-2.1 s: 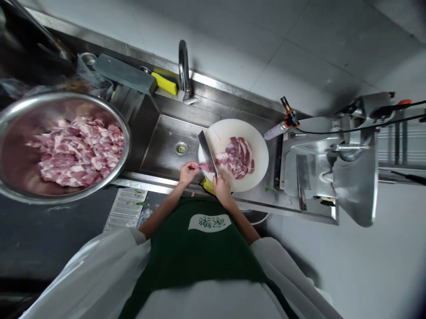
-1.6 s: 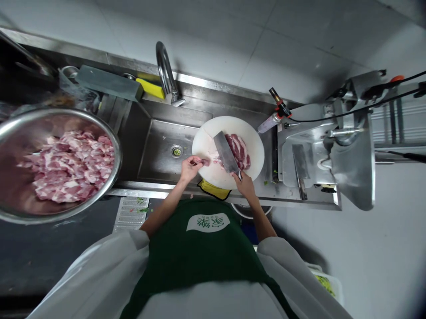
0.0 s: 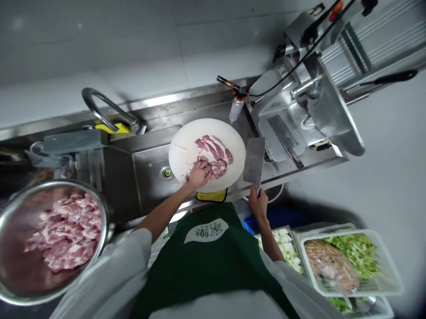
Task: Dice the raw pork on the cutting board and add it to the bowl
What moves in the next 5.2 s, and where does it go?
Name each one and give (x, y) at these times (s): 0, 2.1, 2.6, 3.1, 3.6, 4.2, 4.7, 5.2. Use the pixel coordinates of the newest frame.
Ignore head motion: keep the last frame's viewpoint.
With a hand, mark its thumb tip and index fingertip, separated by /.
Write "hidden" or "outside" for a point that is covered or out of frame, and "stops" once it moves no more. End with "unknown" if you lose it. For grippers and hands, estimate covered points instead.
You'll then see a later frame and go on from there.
steel cleaver: (254, 161) (199, 175) (198, 172) (213, 160) (206, 171) (213, 163) (205, 164) (210, 164)
wide raw pork strip: (207, 147) (207, 147) (207, 147) (196, 135) (194, 150) (191, 170) (189, 174) (187, 173)
pile of diced raw pork: (214, 168) (213, 167) (213, 167) (221, 154) (216, 158) stops
left hand: (212, 172)/(212, 170) (209, 154)/(209, 154) (140, 164)/(140, 163) (193, 147)/(188, 140) unknown
right hand: (251, 187)/(251, 194) (212, 191)/(213, 189) (214, 189)/(217, 189) (223, 179)/(227, 179) (222, 188)/(224, 189) (226, 184)/(225, 179) (219, 183)/(220, 180) (223, 183)/(224, 181)

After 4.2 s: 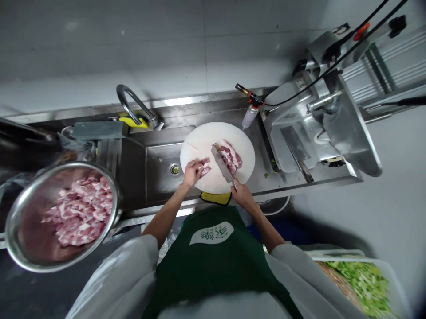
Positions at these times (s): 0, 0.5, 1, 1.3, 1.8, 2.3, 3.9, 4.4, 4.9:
steel cleaver: (222, 164) (215, 164) (219, 165) (214, 161) (214, 120) (218, 155) (211, 157) (205, 161) (214, 177)
left hand: (203, 168)/(203, 165) (203, 181)/(204, 177) (207, 173)/(208, 167) (197, 183)/(197, 177) (197, 182)/(196, 178) (200, 179)/(200, 176) (198, 181)/(198, 178) (198, 180)/(198, 177) (204, 180)/(205, 175)
right hand: (233, 186)/(232, 182) (226, 185)/(227, 182) (230, 185)/(230, 183) (225, 184)/(226, 182) (220, 172)/(221, 163) (227, 173)/(227, 171) (222, 174)/(224, 174) (215, 184)/(217, 180) (222, 195)/(224, 195)

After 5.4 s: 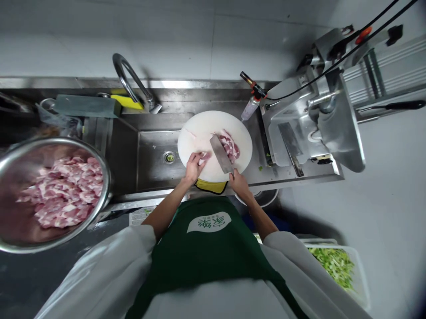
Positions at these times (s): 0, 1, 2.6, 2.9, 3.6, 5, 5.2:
steel cleaver: (222, 154) (214, 150) (201, 151) (214, 150) (203, 152) (218, 127) (196, 155)
wide raw pork strip: (204, 159) (203, 160) (195, 163) (202, 161) (200, 164) (196, 166) (196, 166)
pile of diced raw pork: (228, 148) (217, 151) stops
left hand: (204, 162)/(204, 159) (208, 165)/(203, 153) (198, 165)/(194, 153) (203, 165)/(199, 153) (205, 165)/(202, 154) (183, 168)/(174, 158) (181, 168)/(173, 158)
right hand: (230, 176)/(231, 173) (222, 168)/(222, 169) (210, 173)/(211, 170) (223, 168)/(223, 170) (214, 172)/(215, 169) (220, 167)/(224, 161) (208, 175)/(210, 174)

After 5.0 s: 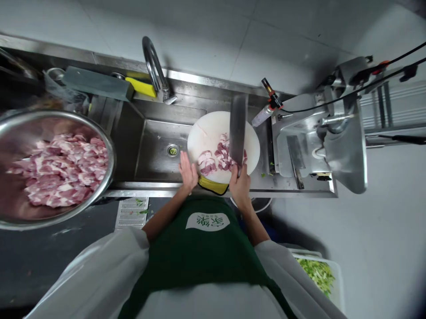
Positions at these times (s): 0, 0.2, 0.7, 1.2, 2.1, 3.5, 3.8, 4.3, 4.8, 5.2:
steel cleaver: (238, 129) (208, 152) (204, 138) (220, 110) (210, 154) (224, 146) (215, 141) (255, 161) (278, 178) (245, 165)
wide raw pork strip: (207, 163) (207, 163) (207, 165) (208, 163) (207, 170) (211, 170) (209, 168) (218, 152) hidden hidden
long thin raw pork strip: (241, 147) (241, 147) (241, 147) (241, 147) (241, 147) (241, 147) (241, 147) (241, 147) (235, 145) (214, 115)
left hand: (193, 164)/(185, 152) (192, 163)/(184, 151) (207, 166)/(205, 154) (188, 164)/(182, 154) (199, 172)/(199, 173) (206, 174)/(207, 173) (201, 174)/(201, 175) (221, 151)/(221, 149) (240, 149)/(236, 146) (223, 112)/(218, 115)
right hand: (233, 169)/(236, 163) (217, 175)/(218, 173) (213, 158)/(214, 159) (218, 157)/(220, 154) (221, 179)/(222, 180) (230, 167)/(231, 169) (223, 174)/(225, 173) (256, 186)/(254, 191) (269, 196)/(265, 203) (250, 191)/(247, 193)

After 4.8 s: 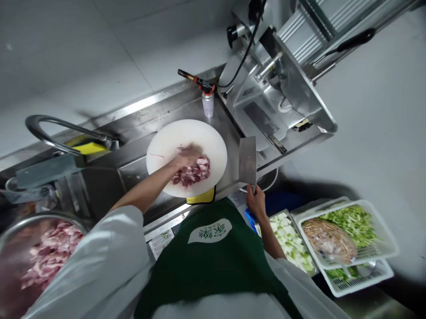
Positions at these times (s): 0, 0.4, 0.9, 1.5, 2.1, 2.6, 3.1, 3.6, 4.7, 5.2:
steel cleaver: (248, 160) (209, 167) (188, 164) (159, 160) (167, 171) (172, 143) (160, 137) (186, 160) (163, 131) (187, 167)
long thin raw pork strip: (194, 151) (148, 142) (140, 165) (163, 183) (160, 189) (166, 186) (165, 188) (159, 194) (168, 189) (170, 189)
pile of diced raw pork: (192, 171) (192, 171) (193, 158) (189, 161) (189, 161) (189, 161) (189, 161) (198, 154) (185, 164) (197, 158)
left hand: (201, 152)/(194, 152) (152, 135)/(153, 139) (142, 160)/(140, 160) (159, 190)/(157, 193) (158, 191)/(156, 193) (165, 189)/(163, 191) (166, 192)/(163, 192) (162, 193)/(159, 193) (156, 197)/(155, 198) (176, 189)/(177, 187)
right hand: (247, 184)/(248, 192) (226, 190)/(227, 192) (205, 178)/(208, 177) (184, 178)/(187, 175) (185, 184)/(189, 182) (192, 174)/(197, 170) (183, 179)/(189, 173) (200, 177)/(205, 175) (184, 181)/(190, 175) (200, 181)/(204, 179)

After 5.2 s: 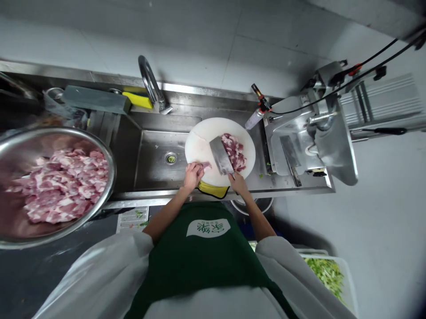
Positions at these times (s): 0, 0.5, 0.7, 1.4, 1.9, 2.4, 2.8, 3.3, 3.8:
steel cleaver: (222, 156) (202, 155) (205, 154) (211, 156) (200, 155) (209, 165) (212, 150) (207, 159) (222, 165)
left hand: (204, 169)/(205, 168) (191, 169)/(191, 169) (204, 169)/(206, 168) (170, 174)/(171, 176) (188, 171)/(190, 171) (203, 171)/(205, 171) (201, 170)/(202, 171) (190, 170)/(190, 171) (210, 162)/(206, 167)
right hand: (228, 173)/(229, 173) (212, 174)/(213, 175) (217, 174)/(218, 174) (220, 175)/(221, 175) (210, 175)/(212, 176) (216, 182)/(218, 182) (221, 167)/(222, 170) (216, 178)/(218, 179) (232, 185)/(233, 188)

